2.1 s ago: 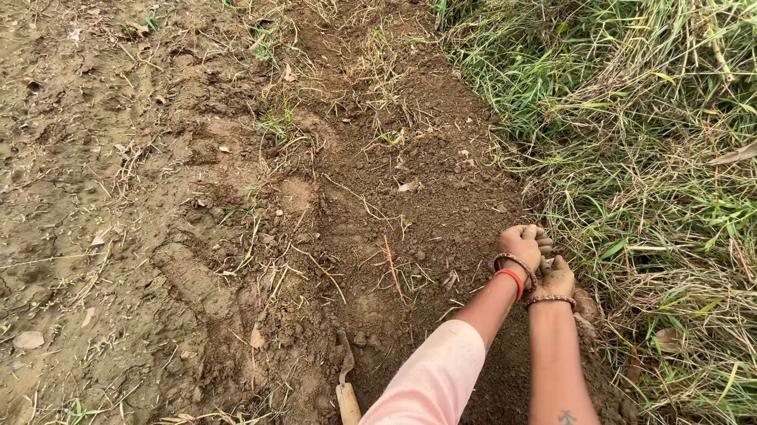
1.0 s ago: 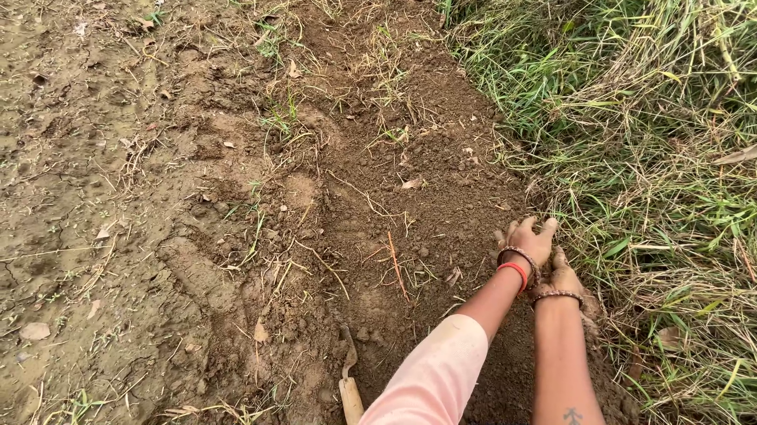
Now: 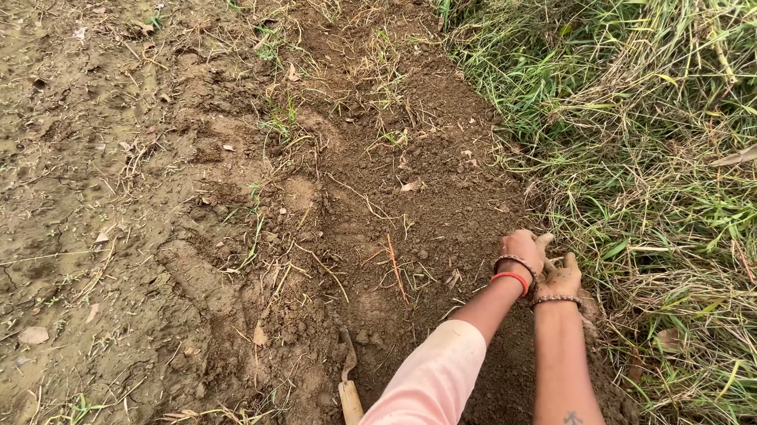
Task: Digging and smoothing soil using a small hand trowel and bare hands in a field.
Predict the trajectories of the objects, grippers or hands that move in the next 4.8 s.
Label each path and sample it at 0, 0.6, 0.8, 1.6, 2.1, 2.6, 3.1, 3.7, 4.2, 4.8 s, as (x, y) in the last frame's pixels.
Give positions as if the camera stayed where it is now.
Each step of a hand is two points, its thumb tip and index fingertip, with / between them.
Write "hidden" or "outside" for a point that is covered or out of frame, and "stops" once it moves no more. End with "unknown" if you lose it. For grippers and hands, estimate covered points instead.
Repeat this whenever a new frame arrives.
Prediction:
left hand: (550, 238)/(538, 246) (524, 249)/(526, 236) (534, 262)/(524, 224) (521, 241)/(527, 226) (533, 229)/(530, 213) (520, 230)/(526, 224) (534, 226)/(535, 225) (566, 219)/(537, 203) (513, 207)/(518, 225) (518, 222)/(505, 233)
right hand: (573, 252)/(538, 253) (545, 255)/(562, 246) (545, 253)/(560, 246) (545, 249)/(551, 241) (553, 238)/(554, 245) (538, 244)/(556, 239) (547, 239)/(553, 245) (561, 239)/(552, 235) (566, 226)/(555, 213) (579, 232)/(561, 211)

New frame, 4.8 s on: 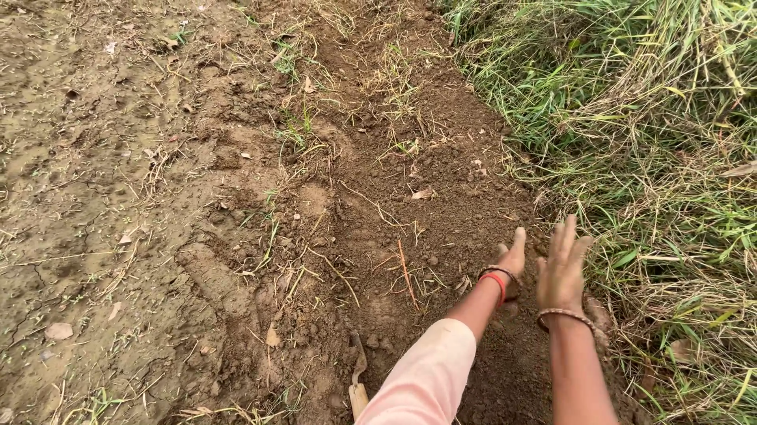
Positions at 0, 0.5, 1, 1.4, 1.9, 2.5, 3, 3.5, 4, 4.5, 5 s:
small hand trowel with wooden handle: (357, 386) (357, 386) (357, 386) (357, 386) (357, 386) (357, 386) (367, 365) (377, 342) (365, 259) (369, 248) (369, 244)
left hand: (531, 225)/(516, 237) (572, 244)/(555, 227) (479, 319)/(442, 314) (500, 279)/(472, 259) (500, 221)/(477, 202) (347, 262)/(324, 261) (351, 234)/(336, 236) (338, 249)/(328, 236) (343, 251)/(341, 235) (343, 248)/(344, 235) (330, 261)/(326, 235)
right hand: (593, 236)/(574, 215) (633, 250)/(583, 224) (520, 304)/(557, 303) (518, 296)/(558, 295) (515, 290)/(552, 289) (380, 363)/(392, 350) (347, 409)/(359, 404) (371, 356)/(376, 336) (347, 251)/(364, 249) (354, 248)/(367, 241) (364, 234)/(371, 239)

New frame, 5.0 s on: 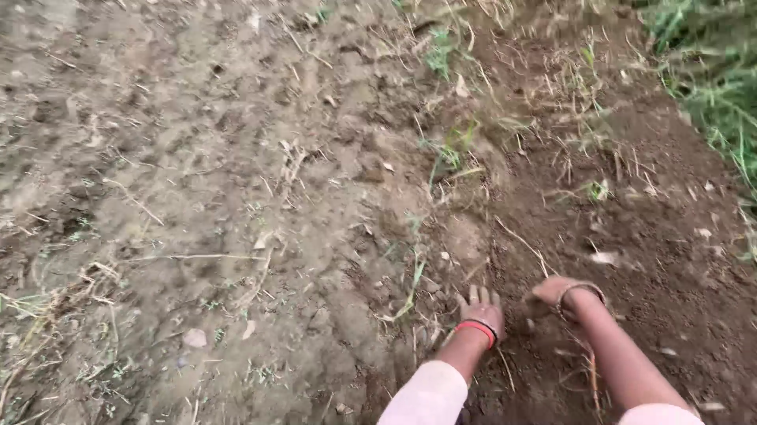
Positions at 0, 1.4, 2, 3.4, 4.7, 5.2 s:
small hand trowel with wooden handle: (530, 297) (514, 287) (516, 260) (513, 231) (505, 236) (501, 237)
left hand: (502, 329)/(492, 290) (489, 361)/(481, 297) (488, 368)/(482, 303) (493, 373)/(485, 309) (500, 370)/(485, 311) (465, 255)/(462, 245)
right hand: (535, 291)/(540, 297) (512, 310)/(523, 282) (511, 281)/(525, 258) (507, 245)/(521, 229) (514, 244)/(515, 237) (500, 255)/(512, 238)

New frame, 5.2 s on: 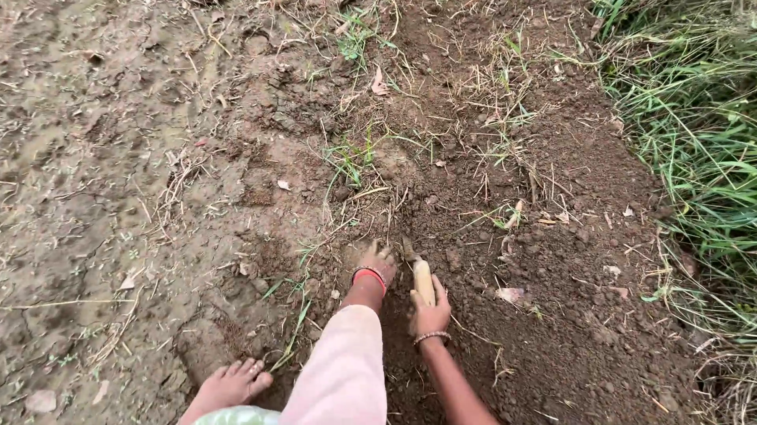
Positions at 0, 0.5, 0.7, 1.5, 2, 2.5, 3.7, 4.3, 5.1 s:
small hand trowel with wooden handle: (421, 270) (424, 243) (424, 239) (414, 241) (419, 192) (414, 212) (412, 263) (394, 320) (398, 364)
left hand: (386, 281)/(389, 268) (403, 239)/(382, 205) (408, 238)/(384, 203) (395, 228)/(379, 202) (399, 227)/(382, 200) (395, 230)/(380, 203) (388, 224)/(374, 197) stops
right hand: (413, 292)/(432, 273) (422, 265)/(437, 247) (416, 260)/(434, 244) (409, 263)/(424, 252) (409, 211)/(426, 199) (413, 232)/(426, 220) (399, 278)/(419, 273) (378, 337)/(399, 334) (390, 388)/(401, 383)

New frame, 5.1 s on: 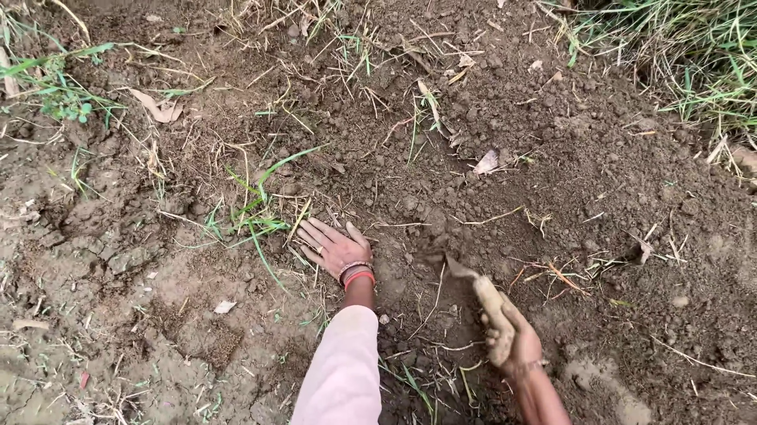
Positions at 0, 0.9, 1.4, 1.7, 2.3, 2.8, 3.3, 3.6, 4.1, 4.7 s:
small hand trowel with wooden handle: (484, 288) (512, 332) (501, 344) (519, 346) (554, 386) (557, 387) (598, 354) (582, 362) (622, 423) (601, 393)
right hand: (506, 309)/(500, 293) (520, 362)/(529, 345) (503, 392)/(498, 355) (508, 390)/(531, 355) outside/(570, 396) outside/(573, 399) (614, 400)/(612, 354) (604, 411)/(595, 361) outside outside/(637, 400)

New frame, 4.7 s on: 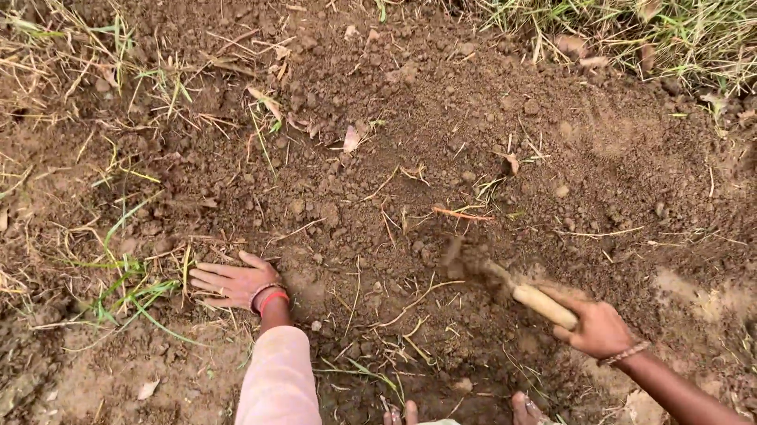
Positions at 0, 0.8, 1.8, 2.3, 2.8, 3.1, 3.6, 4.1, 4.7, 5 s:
small hand trowel with wooden handle: (524, 294) (533, 295) (561, 308) (542, 298) (552, 301) (554, 316) (582, 321) (587, 316) (638, 331) (638, 331)
left hand: (241, 250)/(194, 264) (245, 249)/(200, 261) (243, 247)/(199, 259) (242, 244)/(198, 258) (240, 246)/(197, 258) (240, 244)/(195, 257) (235, 246)/(191, 260) (236, 249)/(188, 258) (256, 164)/(213, 162) (273, 176)/(267, 178)
right hand: (559, 325)/(550, 286) (558, 329)/(547, 290) (586, 347)/(577, 308) (544, 331)/(547, 308) (574, 326)/(576, 306) (557, 350)/(568, 323) (591, 356)/(595, 315) (604, 353)/(615, 324) (496, 263)/(531, 260) (498, 256)/(518, 268)

